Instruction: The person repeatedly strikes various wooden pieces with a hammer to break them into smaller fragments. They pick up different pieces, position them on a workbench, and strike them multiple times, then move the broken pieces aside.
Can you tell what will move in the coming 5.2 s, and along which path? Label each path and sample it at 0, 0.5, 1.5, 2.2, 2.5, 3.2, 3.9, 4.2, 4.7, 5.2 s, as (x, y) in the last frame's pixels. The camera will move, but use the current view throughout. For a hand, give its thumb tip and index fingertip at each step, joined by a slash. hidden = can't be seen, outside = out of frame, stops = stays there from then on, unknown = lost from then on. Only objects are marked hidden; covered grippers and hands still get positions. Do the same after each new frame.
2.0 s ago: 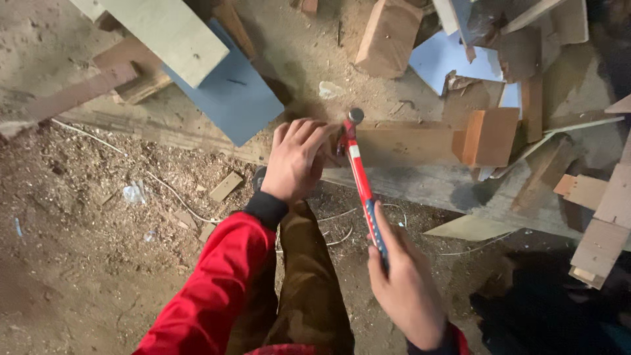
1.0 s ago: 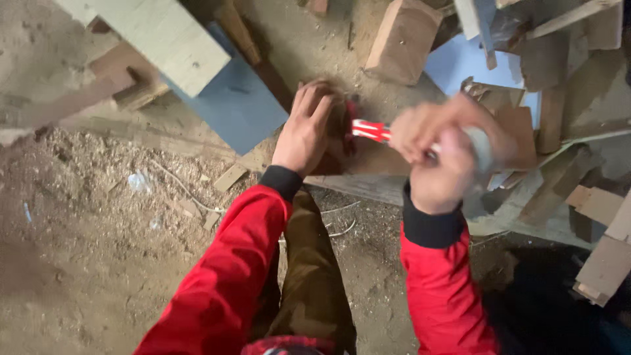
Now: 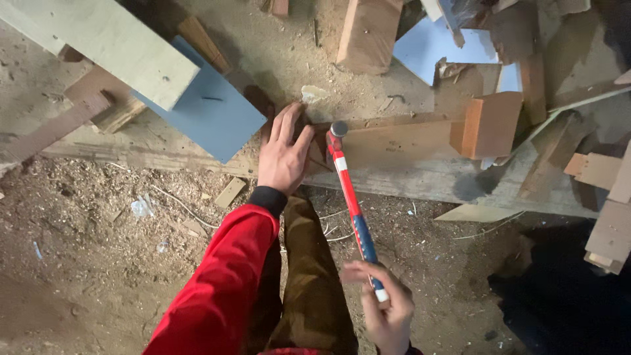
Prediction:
red claw hammer: (352, 202) (347, 179) (404, 218) outside (507, 171) (342, 63) (441, 118) (426, 146) (384, 134) (382, 145)
brown plank with square end block: (399, 144) (401, 134) (401, 137) (401, 143) (392, 173) (350, 152) (378, 138) (393, 121) (406, 108) (389, 130)
thick wooden block: (370, 34) (370, 34) (370, 34) (370, 34) (370, 34) (333, 71) (326, 72) stops
left hand: (306, 142)/(309, 128) (301, 145)/(310, 129) (328, 182)/(320, 136) (321, 185)/(324, 136) (310, 239)/(318, 197) (256, 195)/(263, 166) (310, 178)/(311, 145) (320, 164)/(309, 127) (329, 170)/(291, 104) (311, 181)/(287, 122)
right hand: (362, 275)/(355, 261) (335, 226)/(340, 201) (385, 243)/(381, 242) (451, 314)/(439, 325) (468, 166)/(449, 168) (341, 85)/(350, 57) (431, 128)/(438, 125) (425, 157)/(432, 123) (395, 147)/(405, 79) (390, 153)/(392, 98)

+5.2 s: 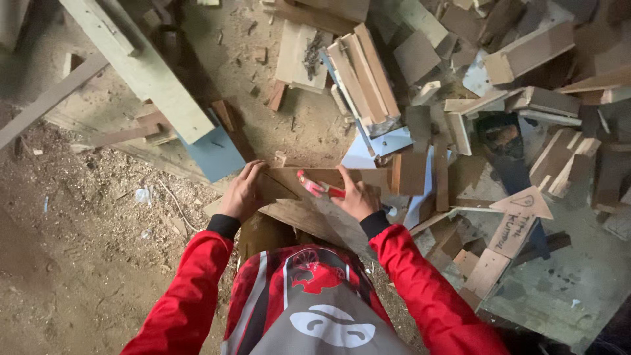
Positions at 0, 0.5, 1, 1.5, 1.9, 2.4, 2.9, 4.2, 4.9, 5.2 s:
red claw hammer: (328, 190) (326, 185) (323, 183) (308, 201) (310, 213) (299, 204) (286, 200) (320, 236) (320, 279) (287, 197)
brown plank with square end block: (330, 181) (311, 177) (308, 175) (307, 181) (310, 179) (315, 184) (316, 176) stops
left hand: (272, 200)/(266, 162) (259, 182)/(266, 147) (253, 167)/(268, 133) (251, 165)/(270, 135) (252, 166)/(272, 130) (264, 169)/(286, 124) (278, 152)/(287, 132) (271, 135)/(286, 120) (268, 130)/(284, 116) (266, 130)/(282, 111)
right hand: (333, 197)/(339, 163) (324, 195)/(337, 169) (315, 193)/(335, 170) (301, 210)/(304, 214) (302, 223)/(304, 222) (287, 215)/(292, 213) (276, 208)/(283, 208) (285, 236)/(281, 232) (289, 231)/(292, 224) (272, 212)/(275, 216)

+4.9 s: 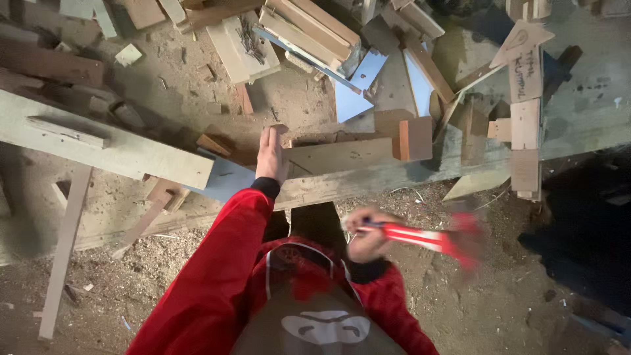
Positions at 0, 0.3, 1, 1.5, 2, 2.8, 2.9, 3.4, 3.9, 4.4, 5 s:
red claw hammer: (414, 236) (331, 194) (335, 186) (326, 195) (325, 195) (343, 202) (343, 199) (351, 192) (336, 202) (349, 198) (357, 199)
brown plank with square end block: (342, 156) (343, 158) (339, 157) (344, 165) (343, 160) (351, 169) (350, 165) (341, 163) (345, 167) (341, 166) (341, 160)
left hand: (278, 152)/(283, 131) (277, 153)/(281, 128) (268, 140)/(271, 128) (273, 156)/(279, 134) (271, 149)/(269, 131) (271, 141)/(269, 140) (270, 140)/(268, 141) (273, 142)/(270, 146) (265, 144)/(261, 145) (259, 146)/(258, 145) (280, 154)/(275, 164)
right hand: (362, 217)/(358, 210) (329, 214)/(332, 216) (334, 214)/(332, 215) (327, 210)/(331, 207) (326, 213)/(329, 206) (340, 220)/(341, 217) (341, 221)/(342, 219) (347, 214)/(347, 214) (337, 224)/(339, 224) (346, 221)/(349, 218) (353, 220)/(353, 222)

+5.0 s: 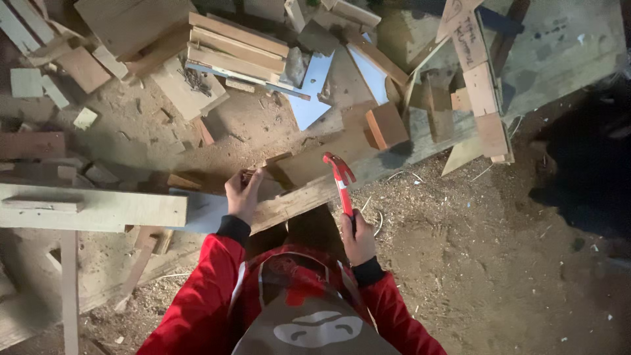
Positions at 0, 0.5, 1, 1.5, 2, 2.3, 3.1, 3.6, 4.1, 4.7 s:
red claw hammer: (344, 195) (363, 190) (328, 190) (304, 207) (326, 205) (322, 198) (392, 153) (347, 111) (345, 99) (345, 99)
brown plank with square end block: (320, 161) (311, 155) (315, 159) (315, 163) (319, 161) (321, 164) (322, 162) (324, 162) (335, 168) (338, 159)
left hand: (259, 170)/(257, 180) (250, 172)/(247, 181) (257, 180)/(250, 183) (257, 182)/(253, 186) (257, 180)/(251, 180) (256, 179)/(249, 176) (285, 175)/(263, 160) (300, 184)/(292, 157) (328, 190)/(301, 164) (327, 189)/(300, 163)
right hand: (344, 217)/(346, 218) (356, 210)/(354, 213) (333, 213)/(333, 214) (313, 222)/(319, 222) (327, 220)/(329, 216) (330, 217)/(336, 213) (383, 173)/(385, 173) (342, 126)/(348, 117) (406, 130)/(371, 125) (389, 132)/(369, 108)

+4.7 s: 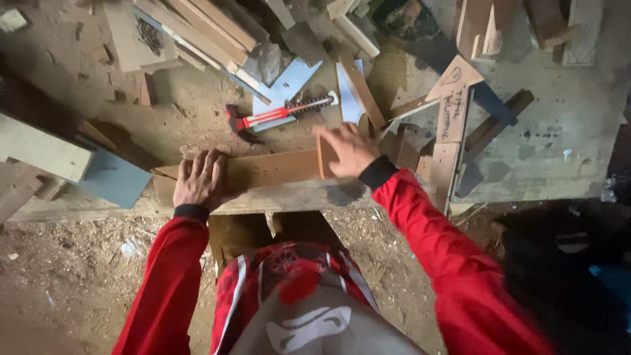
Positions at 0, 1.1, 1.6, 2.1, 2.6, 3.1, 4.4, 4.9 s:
brown plank with square end block: (264, 170) (260, 168) (273, 161) (269, 174) (269, 175) (270, 175) (262, 187) (246, 175)
thick wooden block: hidden hidden (201, 167) (209, 172) (209, 172) (205, 172) (204, 195) (190, 210)
left hand: (242, 195)/(222, 158) (236, 192)/(221, 155) (231, 190)/(227, 173) (231, 200)/(216, 163) (213, 183)/(219, 163) (212, 189)/(218, 172) (219, 205)/(214, 198) (204, 215)/(212, 214)
right hand: (331, 163)/(318, 129) (315, 142)/(331, 135) (325, 170)/(344, 156) (321, 193)/(345, 185) (320, 197)/(347, 182) (320, 205)/(346, 188) (322, 157)/(340, 146) (212, 214)/(213, 208)

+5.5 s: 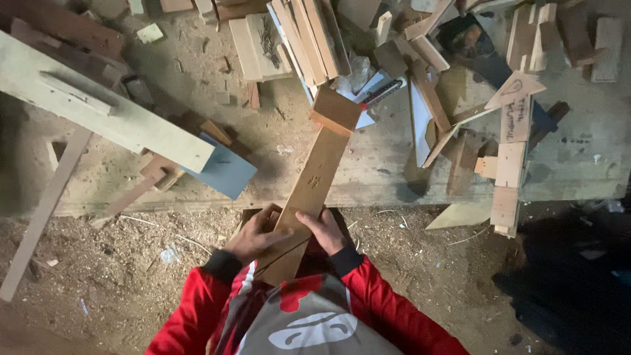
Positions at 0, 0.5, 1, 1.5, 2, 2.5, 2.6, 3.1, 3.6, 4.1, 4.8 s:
red claw hammer: (367, 103) (367, 103) (367, 103) (367, 103) (367, 103) (367, 103) (367, 103) (360, 124) (371, 126) (302, 135) (185, 55)
brown plank with square end block: (313, 185) (374, 190) (392, 219) (342, 214) (297, 185) (271, 144) (261, 150) (279, 152) stops
thick wooden block: (320, 220) (354, 236) hidden hidden hidden hidden hidden hidden hidden hidden hidden
cream board assembly with blue panels and long slat: (87, 104) (87, 104) (87, 104) (87, 104) (87, 104) (87, 104) (87, 104) (87, 104) (118, 113) (107, 113) (119, 147)
left hand: (289, 234)/(289, 221) (369, 249)/(354, 221) (411, 280)/(400, 250) (307, 249)/(301, 236) (241, 227)/(239, 217) (226, 189)/(220, 181) (216, 193)/(209, 185) (136, 237)/(128, 230) (66, 233)/(35, 226) (64, 239)/(55, 246) (91, 259)/(77, 266)
right hand: (300, 215)/(295, 214) (370, 230)/(387, 204) (393, 250)/(401, 218) (365, 222)/(364, 188) (335, 200)/(331, 169) (316, 165)/(309, 136) (297, 149)/(298, 130) (346, 128)/(350, 112) (350, 126)/(369, 135) (269, 141)/(283, 149) (148, 67)/(160, 45)

